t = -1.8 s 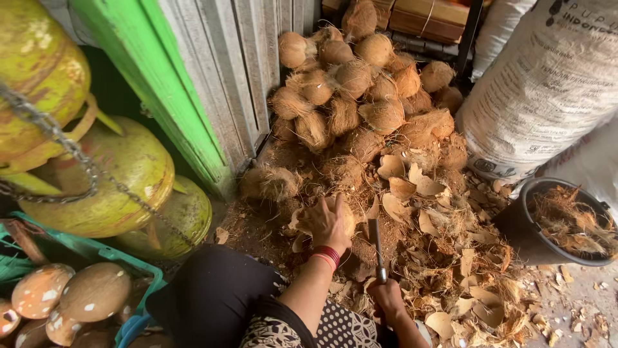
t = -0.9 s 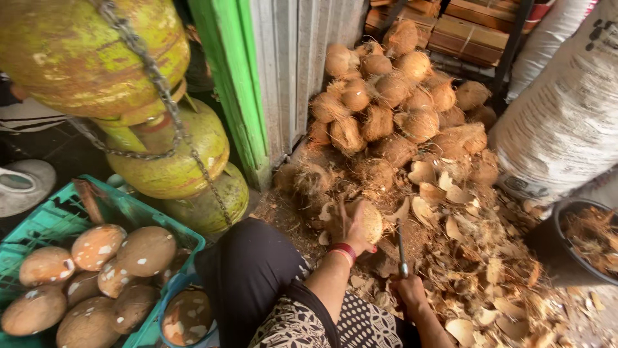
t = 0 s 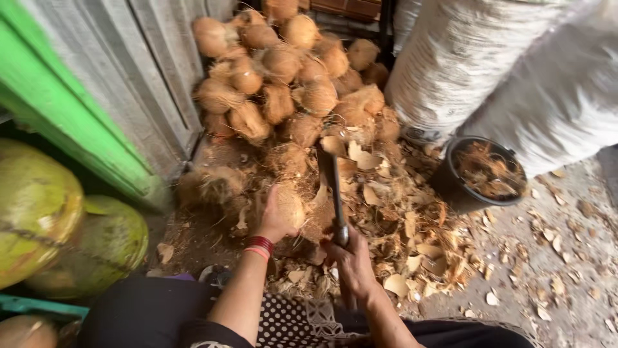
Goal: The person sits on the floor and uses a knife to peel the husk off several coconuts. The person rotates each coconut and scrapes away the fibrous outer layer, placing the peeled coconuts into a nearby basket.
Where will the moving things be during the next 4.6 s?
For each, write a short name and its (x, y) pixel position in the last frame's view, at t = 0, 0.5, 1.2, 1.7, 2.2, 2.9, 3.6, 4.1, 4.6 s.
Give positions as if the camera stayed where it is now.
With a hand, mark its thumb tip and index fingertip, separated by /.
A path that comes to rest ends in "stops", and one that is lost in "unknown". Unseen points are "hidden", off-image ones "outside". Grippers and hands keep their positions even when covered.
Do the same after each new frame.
pale dehusked coconut: (285, 210) (276, 204) (287, 211) (285, 211) (280, 211) (287, 203) (275, 215) (287, 208) (277, 194)
machete-style knife: (337, 203) (330, 201) (332, 214) (322, 223) (321, 225) (336, 220) (318, 233) (319, 207) (323, 226)
left hand: (298, 232)/(276, 182) (289, 225)/(262, 182) (293, 242)/(295, 187) (295, 239)/(286, 191) (296, 228)/(278, 193) (296, 230)/(283, 189) (291, 224)/(271, 187) (298, 225)/(286, 188) (286, 218)/(260, 184)
right hand: (332, 243)/(332, 244) (322, 241)/(321, 241) (326, 245)/(326, 245) (317, 254)/(312, 253) (316, 244)/(314, 244) (328, 251)/(326, 251) (316, 262)/(317, 266) (322, 247)/(321, 244) (320, 259)/(322, 255)

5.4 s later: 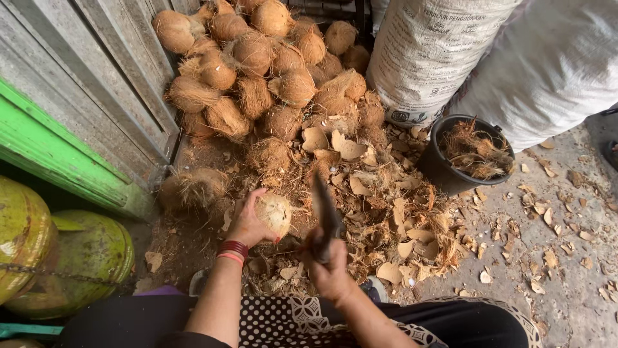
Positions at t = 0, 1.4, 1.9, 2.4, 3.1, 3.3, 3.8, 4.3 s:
machete-style knife: (326, 217) (305, 226) (287, 219) (282, 229) (302, 225) (296, 228) (303, 218) (299, 221)
left hand: (278, 240)/(265, 190) (282, 236)/(266, 187) (279, 233)/(264, 188) (284, 232)/(271, 189) (278, 229)/(263, 187) (283, 225)/(258, 187) (281, 234)/(264, 194) (278, 232)/(262, 192)
right hand: (303, 255)/(303, 251) (304, 263)/(304, 255) (294, 262)/(289, 252) (298, 267)/(292, 253) (297, 250)/(297, 250) (295, 265)/(294, 261) (296, 253)/(296, 246) (301, 244)/(298, 248)

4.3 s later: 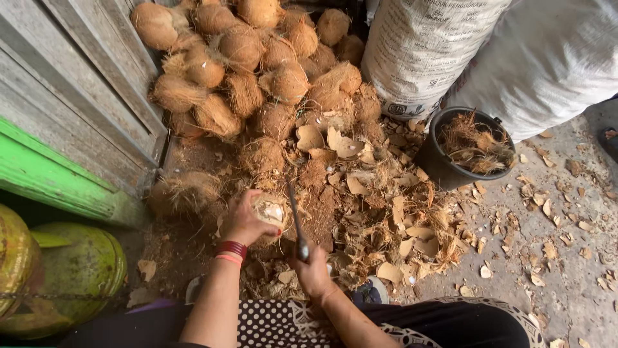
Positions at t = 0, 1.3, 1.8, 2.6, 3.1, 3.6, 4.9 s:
machete-style knife: (297, 224) (309, 206) (300, 232) (306, 215) (282, 211) (279, 217) (292, 218)
right hand: (300, 248)/(297, 252) (293, 257)/(297, 253) (295, 266)/(297, 268) (301, 252)/(302, 252) (295, 256)/(293, 253) (290, 261)/(287, 256) (293, 259)/(291, 245)

